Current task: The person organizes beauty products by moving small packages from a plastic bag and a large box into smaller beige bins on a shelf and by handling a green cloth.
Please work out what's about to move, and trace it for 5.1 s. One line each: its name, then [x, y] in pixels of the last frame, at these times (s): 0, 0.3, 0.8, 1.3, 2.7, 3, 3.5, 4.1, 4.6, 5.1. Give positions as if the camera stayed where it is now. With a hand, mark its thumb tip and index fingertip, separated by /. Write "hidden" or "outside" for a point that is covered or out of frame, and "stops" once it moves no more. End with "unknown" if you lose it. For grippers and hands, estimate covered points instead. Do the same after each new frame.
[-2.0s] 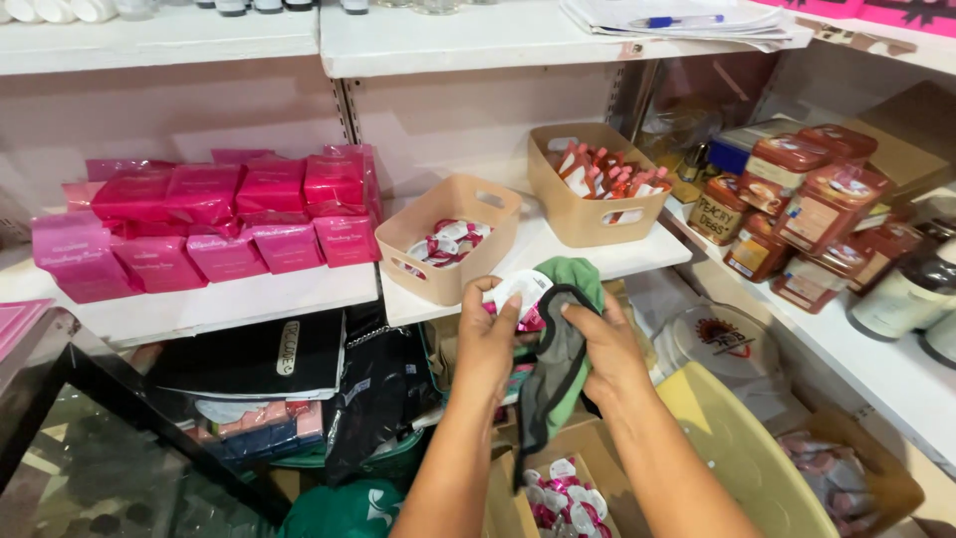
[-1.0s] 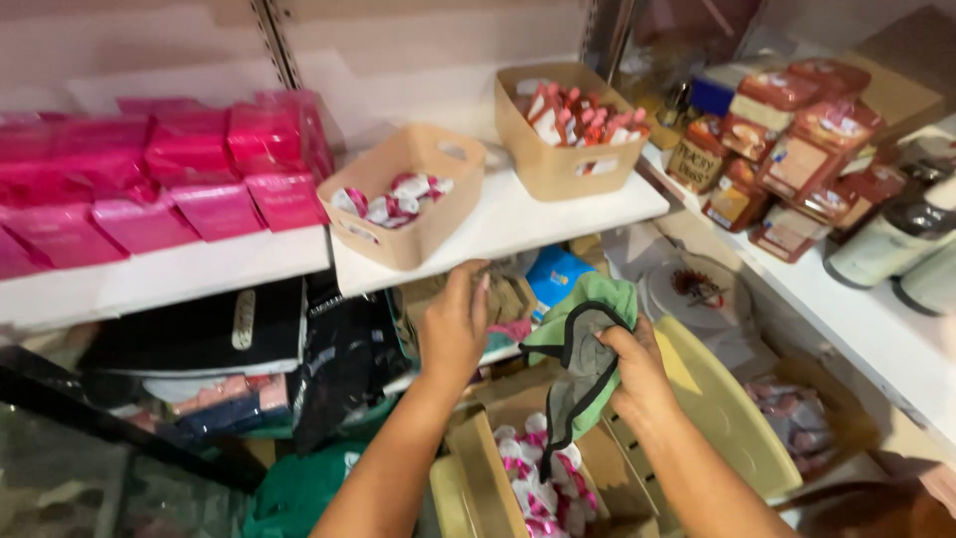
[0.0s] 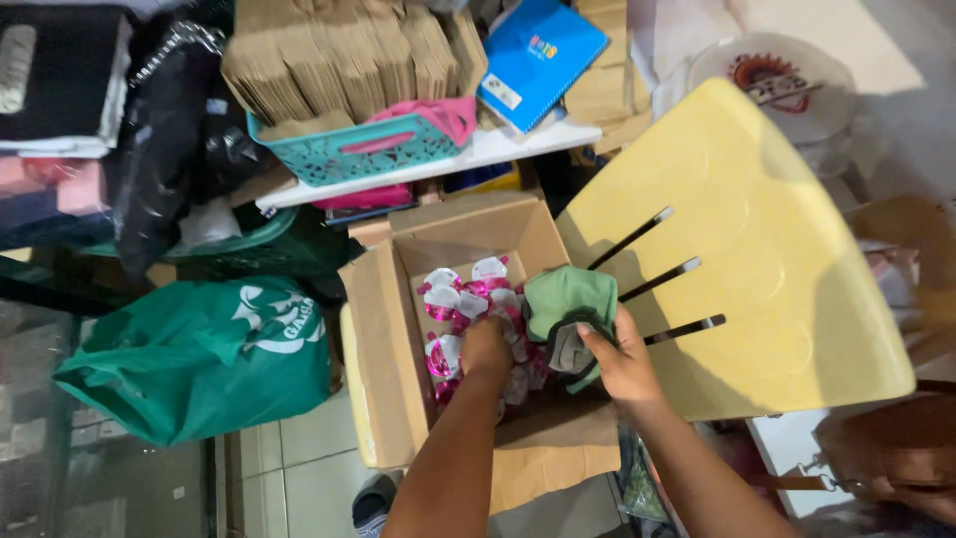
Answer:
green and gray cloth: [571, 318] [569, 328] [583, 316] [530, 310] [486, 176] [438, 126] hidden [180, 5] hidden hidden
pink and white spouted pouches: hidden hidden hidden hidden [373, 161] [278, 119] hidden hidden hidden hidden
left hand: [499, 341]/[502, 329] [503, 330]/[504, 304] [501, 317]/[499, 303] [514, 284]/[521, 263] [317, 91]/[326, 95] outside unknown
right hand: [584, 327]/[589, 300] [594, 331]/[595, 305] [604, 322]/[605, 298] [535, 331]/[550, 270] [479, 246]/[556, 72] [465, 198]/outside unknown

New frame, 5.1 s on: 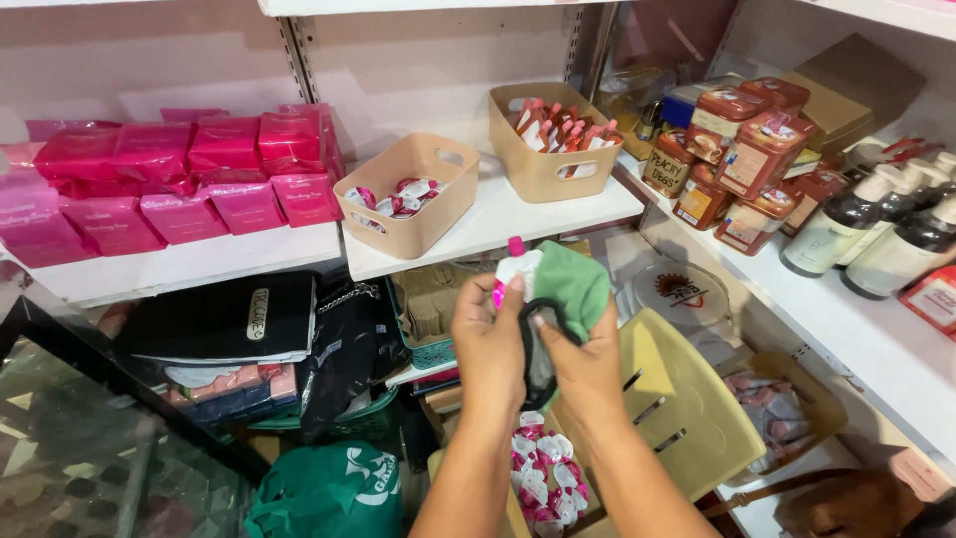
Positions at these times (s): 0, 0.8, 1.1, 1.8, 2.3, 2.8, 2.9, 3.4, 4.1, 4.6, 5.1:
green and gray cloth: [559, 306] [560, 311] [571, 323] [632, 409] [621, 462] [607, 469] [606, 468] [603, 469] [604, 440] [598, 423] [626, 420]
pink and white spouted pouches: [514, 275] [420, 195] [429, 204] hidden hidden hidden hidden hidden hidden hidden hidden
pink and white spouted pouches: hidden hidden hidden hidden hidden hidden hidden hidden [566, 424] [581, 427] [601, 431]
left hand: [514, 279]/[514, 278] [410, 176]/[388, 170] [407, 206]/[405, 190] [519, 357]/[511, 358] [550, 478]/[551, 468] [539, 491]/[525, 481] [539, 483]/[522, 475] [537, 491]/[523, 479] [576, 434]/[557, 412] [578, 434]/[584, 415] [601, 434]/[607, 412]
right hand: [537, 318]/[571, 266] [566, 293]/[579, 268] [577, 304]/[587, 281] [642, 381]/[640, 367] [628, 460]/[626, 426] [608, 467]/[610, 443] [609, 467]/[613, 442] [607, 465]/[609, 440] [610, 443]/[605, 422] [596, 438]/[604, 401] [627, 453]/[634, 398]

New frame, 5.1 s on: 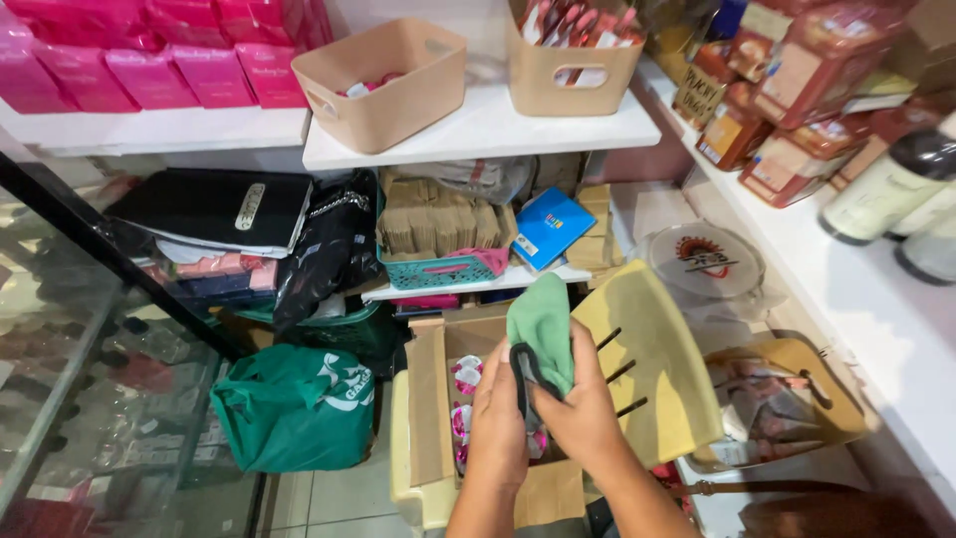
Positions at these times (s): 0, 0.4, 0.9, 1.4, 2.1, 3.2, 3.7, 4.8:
green and gray cloth: [539, 341] [569, 341] [552, 245] [498, 176] [456, 159] [424, 139] [454, 183] [548, 325]
pink and white spouted pouches: [518, 354] [520, 354] [500, 258] [463, 197] [409, 108] [395, 116] [384, 56] [379, 97]
left hand: [506, 352]/[527, 332] [535, 329]/[528, 323] [521, 254]/[489, 220] [451, 211]/[462, 125] [377, 109]/[412, 81] [405, 131]/[390, 92] [389, 71]/[357, 26] [456, 281]/[458, 266]
right hand: [533, 380]/[554, 316] [566, 340]/[569, 287] [548, 205]/[566, 159] [490, 170]/[507, 111] [450, 138]/[464, 98] [410, 159]/[426, 104] [453, 161]/[472, 130] [575, 298]/[573, 293]

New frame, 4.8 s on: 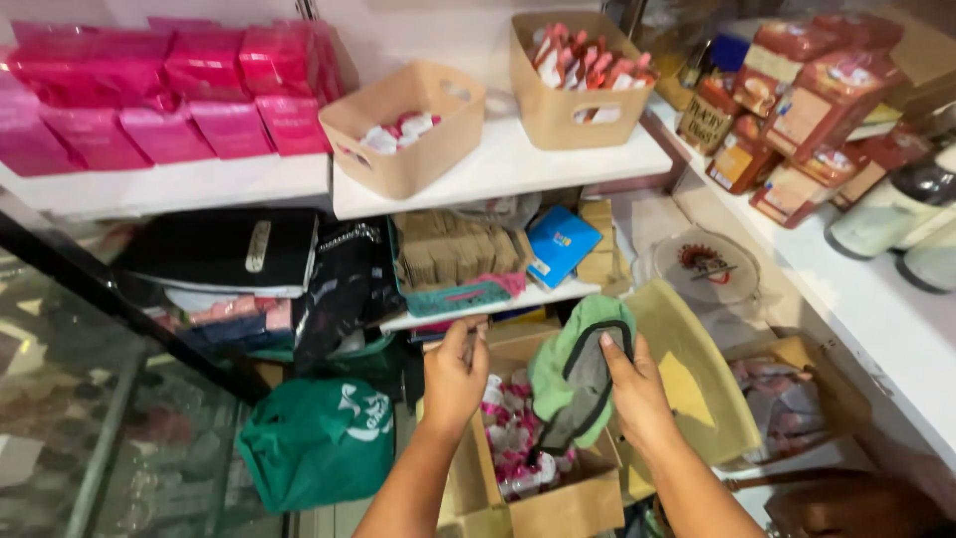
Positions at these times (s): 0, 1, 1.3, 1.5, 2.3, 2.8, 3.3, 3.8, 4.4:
green and gray cloth: [580, 371] [583, 437] [582, 438] [581, 436] [574, 428] [591, 409] [644, 416] [693, 447] [724, 470]
pink and white spouted pouches: hidden hidden hidden hidden [550, 421] [568, 424] [616, 455] [636, 438] [670, 462]
left hand: [480, 335]/[480, 317] [529, 456]/[520, 439] [537, 471]/[541, 441] [544, 457]/[538, 442] [551, 422]/[563, 411] [566, 422]/[578, 402] [618, 447]/[622, 420] [606, 415]/[634, 400] [657, 419]/[668, 419]
right hand: [608, 340]/[602, 332] [586, 437]/[592, 405] [588, 442]/[593, 409] [586, 436]/[592, 405] [575, 410]/[580, 391] [597, 403]/[608, 375] [647, 412]/[660, 373] [708, 467]/[715, 403] [732, 495]/[743, 415]

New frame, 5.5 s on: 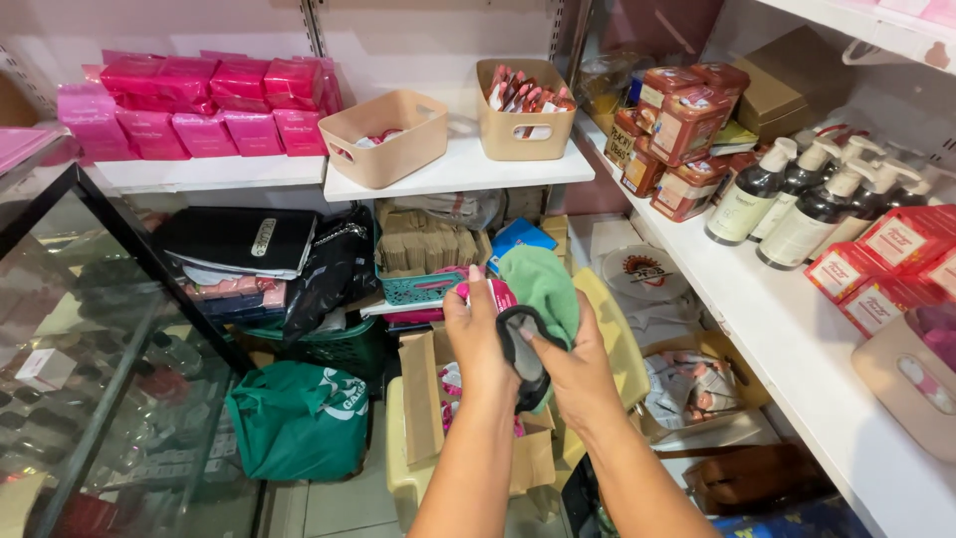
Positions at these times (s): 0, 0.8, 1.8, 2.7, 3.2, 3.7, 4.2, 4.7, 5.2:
green and gray cloth: [535, 317] [480, 212] [463, 224] [523, 347] [538, 403] [533, 421] [535, 424] [539, 410] [525, 364]
pink and white spouted pouches: [488, 296] [437, 191] [380, 140] hidden hidden hidden hidden hidden hidden
pink and white spouted pouches: hidden hidden hidden hidden hidden hidden hidden [488, 391] [503, 365]
left hand: [473, 270]/[484, 286] [438, 201]/[429, 186] [365, 140]/[368, 118] [444, 331]/[448, 313] [494, 426]/[503, 406] [501, 436]/[506, 418] [497, 426]/[495, 419] [490, 387]/[481, 384] [512, 370]/[503, 350]
right hand: [528, 332]/[548, 287] [472, 193]/[482, 160] [470, 203]/[484, 193] [525, 341]/[536, 319] [542, 405]/[546, 386] [535, 423]/[539, 402] [540, 422]/[542, 405] [546, 403]/[547, 390] [524, 380]/[531, 347]

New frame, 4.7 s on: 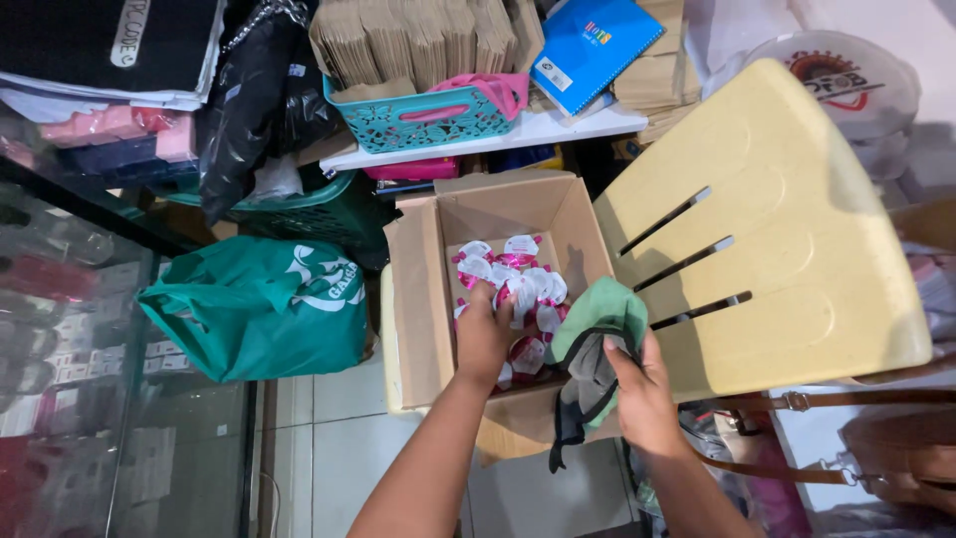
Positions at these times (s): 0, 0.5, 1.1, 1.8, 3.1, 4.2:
green and gray cloth: [596, 351] [593, 305] [621, 301] [659, 287] outside outside
pink and white spouted pouches: [508, 303] [542, 300] [583, 356] hidden outside outside
left hand: [511, 298]/[497, 292] [561, 311]/[543, 267] [562, 333]/[595, 284] [550, 337]/[606, 264] outside outside
right hand: [610, 342]/[614, 314] [587, 340]/[610, 265] [623, 294]/[650, 233] [595, 367]/[679, 228] outside outside

